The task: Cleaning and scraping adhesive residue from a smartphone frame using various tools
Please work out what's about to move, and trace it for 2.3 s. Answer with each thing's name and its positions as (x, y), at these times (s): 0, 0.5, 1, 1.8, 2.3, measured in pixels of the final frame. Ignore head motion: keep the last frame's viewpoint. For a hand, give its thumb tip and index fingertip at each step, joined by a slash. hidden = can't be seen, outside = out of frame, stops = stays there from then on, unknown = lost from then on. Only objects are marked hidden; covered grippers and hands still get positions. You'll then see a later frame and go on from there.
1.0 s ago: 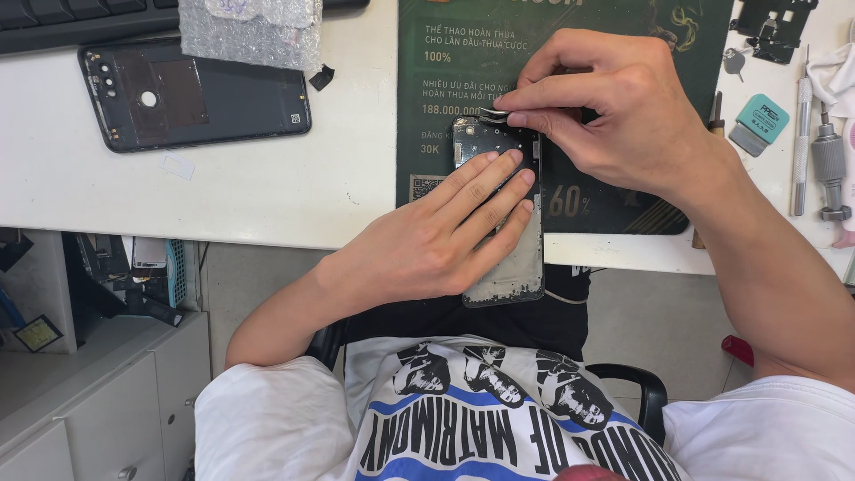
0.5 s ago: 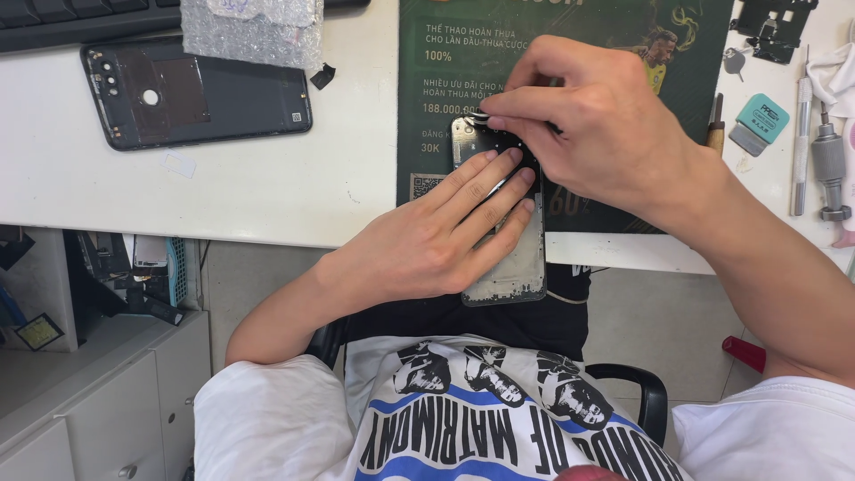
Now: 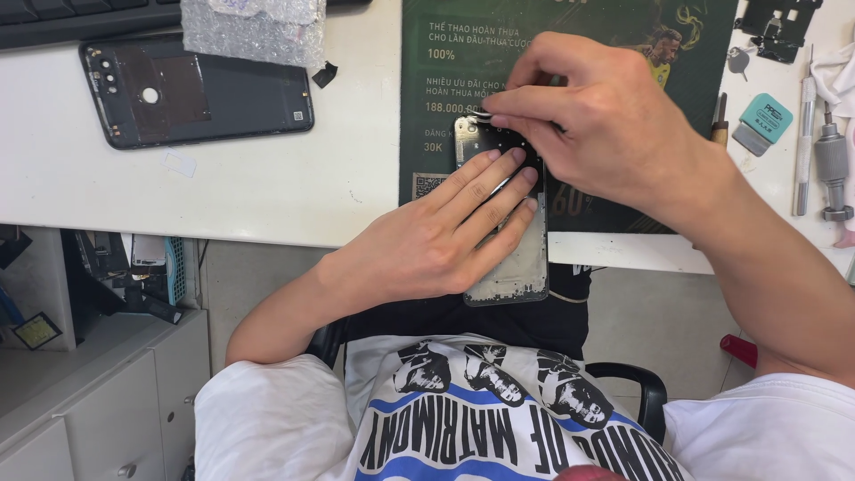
right hand: (496, 103)/(488, 109) (489, 101)/(484, 105) (489, 105)/(482, 113) (470, 132)/(474, 99) (477, 93)/(496, 101)

